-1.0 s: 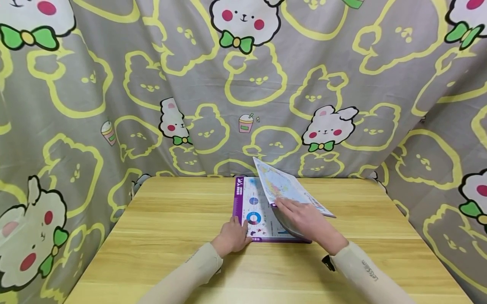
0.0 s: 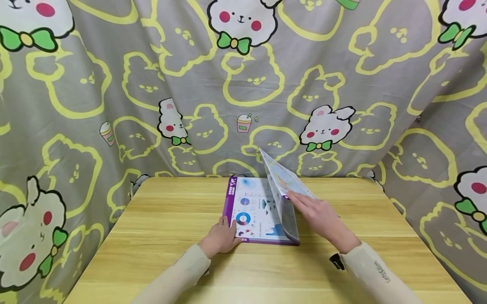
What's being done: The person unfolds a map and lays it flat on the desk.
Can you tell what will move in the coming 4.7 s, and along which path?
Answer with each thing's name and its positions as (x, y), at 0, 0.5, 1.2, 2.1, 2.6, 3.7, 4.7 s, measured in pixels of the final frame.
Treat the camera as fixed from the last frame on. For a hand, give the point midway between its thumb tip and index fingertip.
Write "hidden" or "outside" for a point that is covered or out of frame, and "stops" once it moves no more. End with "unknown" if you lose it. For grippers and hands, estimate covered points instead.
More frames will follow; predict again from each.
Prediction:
left hand: (238, 233) (233, 233) (228, 233) (220, 234) (217, 234) (208, 233) (201, 233)
right hand: (293, 202) (297, 200) (302, 200) (307, 198) (308, 198) (315, 200) (326, 203)

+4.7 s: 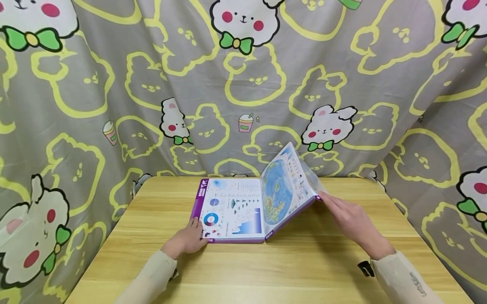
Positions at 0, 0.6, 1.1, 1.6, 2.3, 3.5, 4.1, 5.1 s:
purple-edged folding world map: (270, 202) (273, 202) (277, 202) (281, 203) stops
right hand: (327, 203) (332, 208) (336, 214) (337, 218) (336, 226) (336, 236) (335, 236) (315, 221)

